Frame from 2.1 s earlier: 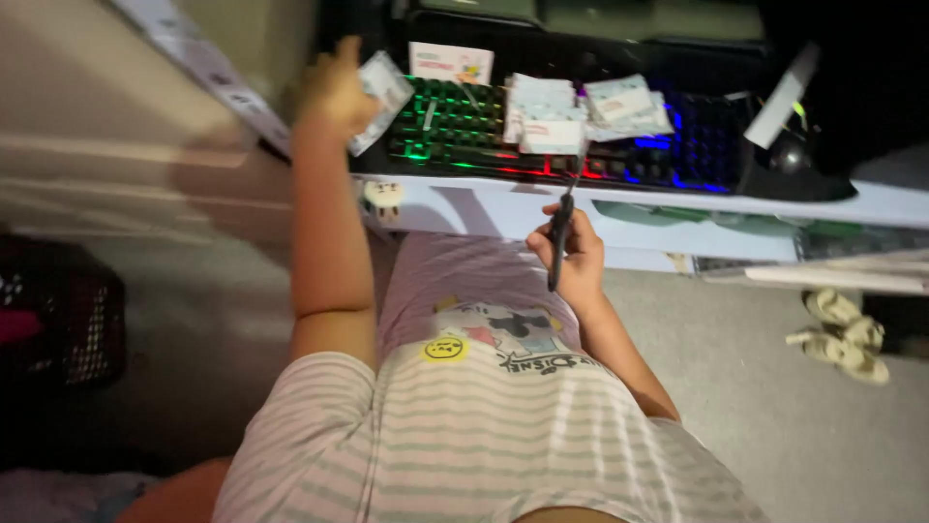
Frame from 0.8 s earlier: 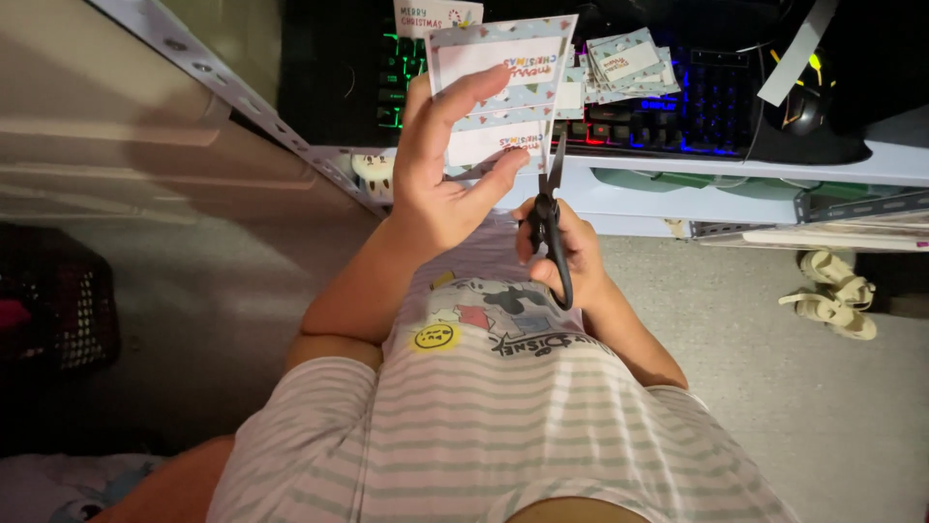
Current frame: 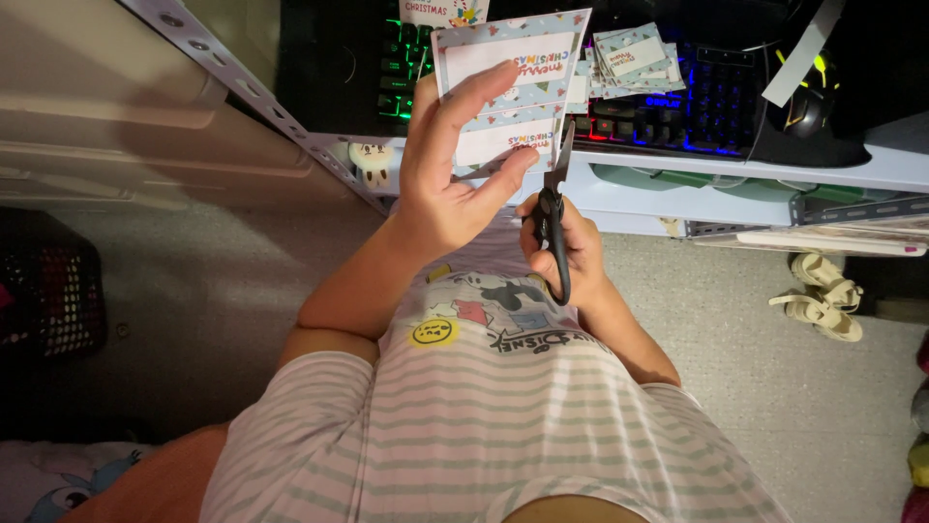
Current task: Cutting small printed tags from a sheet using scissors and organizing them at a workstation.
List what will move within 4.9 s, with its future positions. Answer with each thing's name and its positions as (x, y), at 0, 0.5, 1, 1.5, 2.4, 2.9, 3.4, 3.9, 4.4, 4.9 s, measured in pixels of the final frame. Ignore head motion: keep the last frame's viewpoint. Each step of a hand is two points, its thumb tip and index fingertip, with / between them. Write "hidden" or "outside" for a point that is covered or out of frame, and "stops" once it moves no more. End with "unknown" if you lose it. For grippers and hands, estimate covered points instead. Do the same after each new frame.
printed Christmas tag sheet: (507, 94) (506, 95) (504, 93) (500, 92) (516, 108) (515, 108) (524, 124) (512, 135) (525, 153) (522, 155)
left hand: (528, 149)/(504, 74) (529, 148)/(502, 77) (529, 148)/(503, 77) (526, 148)/(500, 76) (535, 158)/(515, 87) (534, 158)/(514, 87) (540, 171)/(522, 100) (541, 165)/(534, 103) (544, 173)/(543, 116) (543, 175)/(541, 117)
right hand: (537, 259)/(521, 216) (538, 260)/(522, 218) (536, 259)/(521, 221) (533, 258)/(519, 221) (540, 252)/(524, 216) (533, 250)/(523, 216) (539, 247)/(524, 207) (527, 243)/(523, 215) (526, 234)/(530, 195) (527, 230)/(534, 186)

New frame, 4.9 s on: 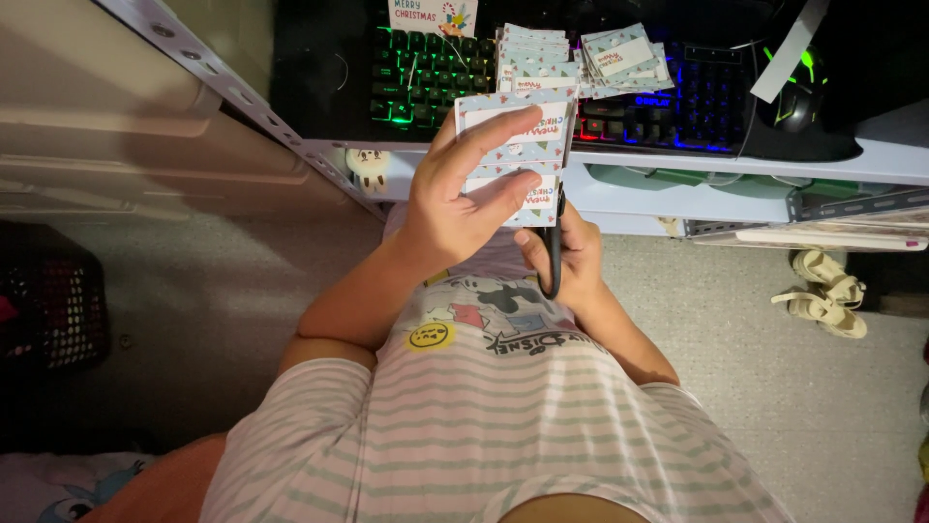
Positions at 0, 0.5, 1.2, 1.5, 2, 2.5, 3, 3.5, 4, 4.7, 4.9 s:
black-handled scissors: (560, 200) (568, 197) (564, 197) (564, 197) (556, 193) (551, 189) (627, 118) (648, 130) (638, 145) (523, 206) (524, 204)
printed Christmas tag sheet: (512, 157) (521, 166) (518, 168) (517, 168) (508, 165) (502, 164) (505, 187) (523, 134) (516, 127) (471, 97) (472, 99)
left hand: (533, 176)/(530, 119) (535, 183)/(534, 129) (533, 184)/(533, 134) (532, 185)/(531, 133) (522, 180)/(523, 129) (521, 182)/(516, 124) (498, 208)/(506, 96) (512, 173)/(509, 140) (506, 152)/(480, 93) (491, 146)/(481, 99) (491, 148)/(482, 103)
right hand: (521, 231)/(527, 188) (525, 232)/(530, 193) (524, 231)/(529, 197) (523, 231)/(531, 189) (518, 229)/(522, 193) (507, 223)/(519, 232) (545, 172)/(573, 127) (549, 169)/(597, 129) (551, 174)/(585, 146) (514, 268)/(493, 215) (514, 265)/(494, 216)

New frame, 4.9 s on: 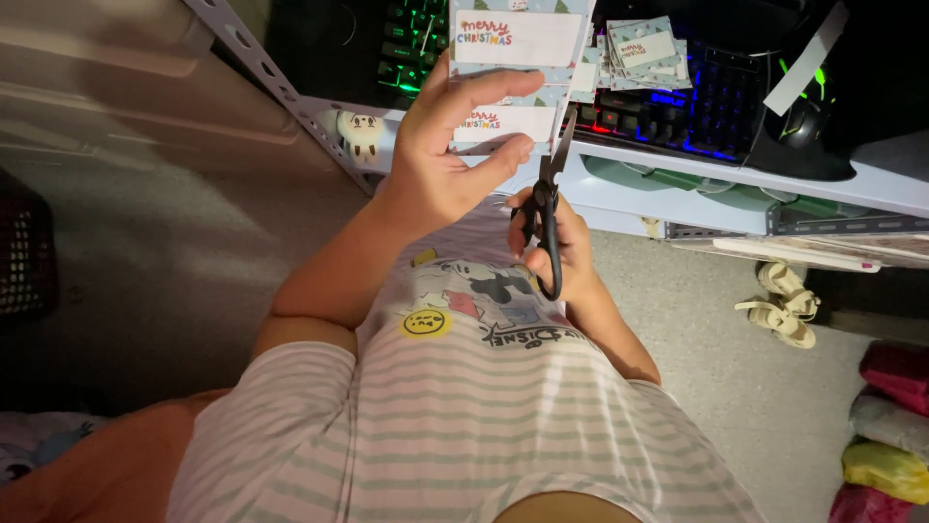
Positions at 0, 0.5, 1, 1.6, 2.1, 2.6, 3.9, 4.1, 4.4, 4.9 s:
printed Christmas tag sheet: (515, 78) (518, 82) (515, 83) (511, 82) (508, 81) (510, 83) (516, 95) (504, 111) (522, 126) (526, 125)
left hand: (527, 135)/(527, 85) (530, 136)/(537, 83) (530, 138)/(535, 83) (524, 138)/(531, 84) (525, 139)/(529, 84) (529, 142)/(529, 90) (529, 153)/(532, 105) (519, 148)/(526, 99) (533, 162)/(540, 118) (535, 161)/(544, 115)
right hand: (531, 260)/(509, 205) (531, 256)/(514, 203) (532, 254)/(511, 204) (531, 253)/(509, 208) (531, 250)/(508, 209) (531, 250)/(509, 211) (523, 239)/(515, 209) (515, 240)/(511, 213) (516, 226)/(517, 201) (521, 223)/(522, 203)

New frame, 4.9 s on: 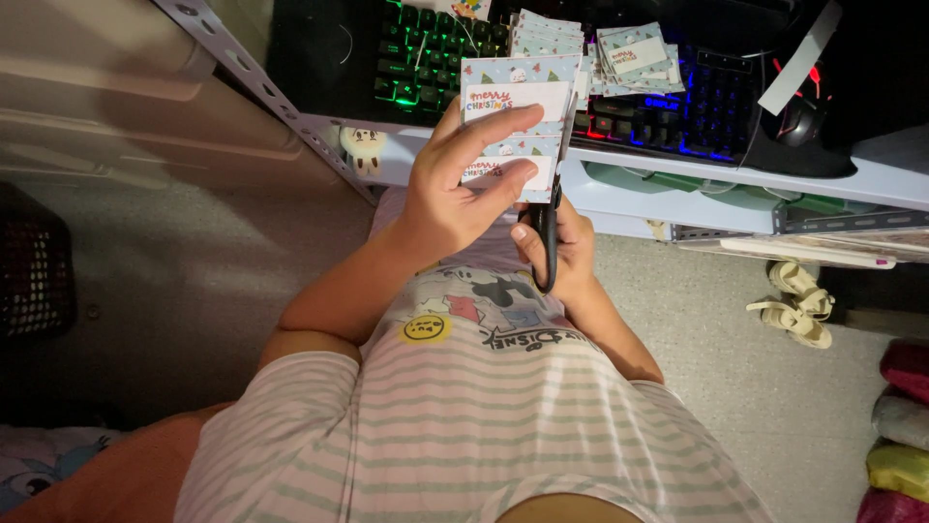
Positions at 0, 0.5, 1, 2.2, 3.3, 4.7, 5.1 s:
black-handled scissors: (553, 196) (545, 200) (554, 197) (552, 184) (655, 124) (663, 125) (544, 203)
printed Christmas tag sheet: (515, 128) (499, 140) (511, 153) (508, 149) (532, 134) (560, 115) (567, 81)
left hand: (526, 163)/(532, 117) (519, 161)/(521, 107) (527, 169)/(530, 121) (521, 163)/(525, 115) (520, 152)/(516, 82) (508, 126)/(532, 96) (534, 123)/(532, 54)
right hand: (517, 224)/(518, 205) (510, 231)/(510, 197) (516, 229)/(520, 186) (514, 216)/(519, 174) (562, 170)/(601, 135) (581, 168)/(616, 128) (519, 259)/(508, 202)

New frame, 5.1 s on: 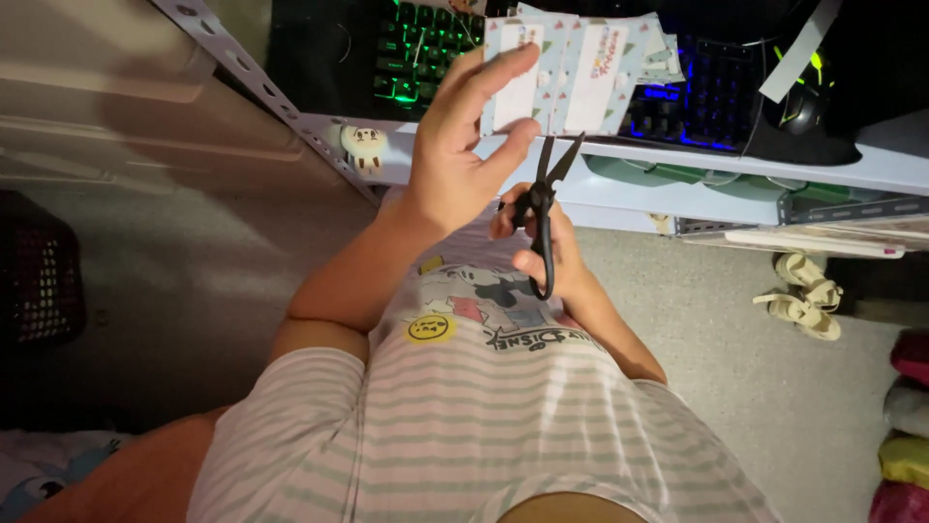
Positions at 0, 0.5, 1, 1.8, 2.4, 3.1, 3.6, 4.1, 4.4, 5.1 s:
black-handled scissors: (541, 199) (550, 188) (548, 187) stops
printed Christmas tag sheet: (560, 77) (577, 97) (576, 97) (575, 98) (571, 98) (569, 97) (566, 96) (563, 95) (572, 111) (565, 112)
left hand: (530, 119)/(525, 51) (536, 139)/(540, 76) (535, 138)/(536, 79) (536, 140)/(536, 81) (532, 141)/(532, 83) (530, 141)/(530, 83) (531, 140)/(530, 83) (529, 139)/(528, 81) (533, 148)/(536, 95) (529, 149)/(532, 97)
right hand: (517, 255)/(505, 199) (527, 253)/(517, 182) (528, 249)/(516, 185) (535, 250)/(517, 171) (533, 250)/(511, 179) (531, 247)/(513, 180) (530, 242)/(513, 182) (526, 240)/(513, 178) (534, 238)/(514, 180) (527, 233)/(513, 171)

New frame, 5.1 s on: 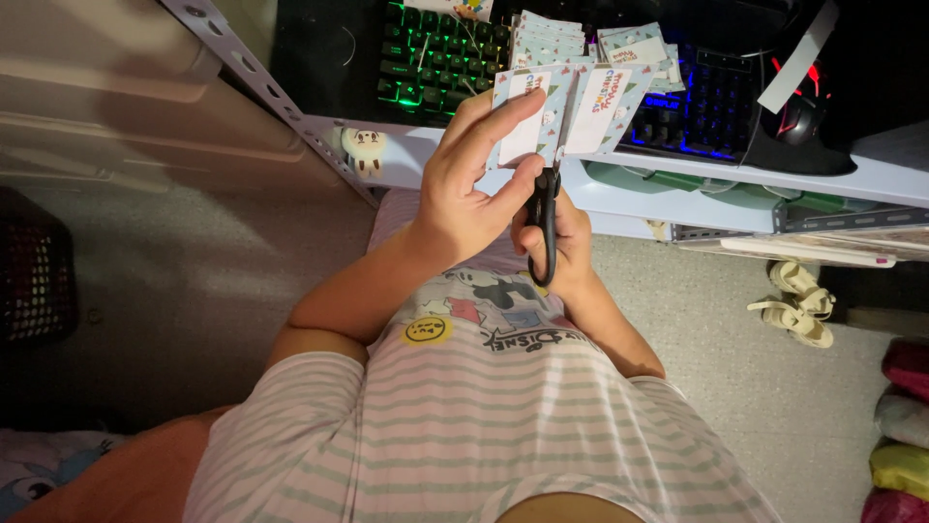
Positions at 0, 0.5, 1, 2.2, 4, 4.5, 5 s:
black-handled scissors: (549, 182) (553, 181) (532, 194) (539, 195) (666, 124) (663, 133) (547, 204)
printed Christmas tag sheet: (568, 113) (569, 118) (529, 137) (540, 139) (576, 122) (560, 114) (520, 107)
left hand: (531, 151)/(535, 98) (535, 157)/(536, 104) (504, 128)/(555, 88) (516, 123)/(563, 118) unknown
right hand: (529, 235)/(514, 172) (534, 232)/(516, 175) (520, 242)/(507, 209) (522, 242)/(513, 212) (579, 163)/(618, 130) (577, 183)/(605, 148) (532, 268)/(513, 214)

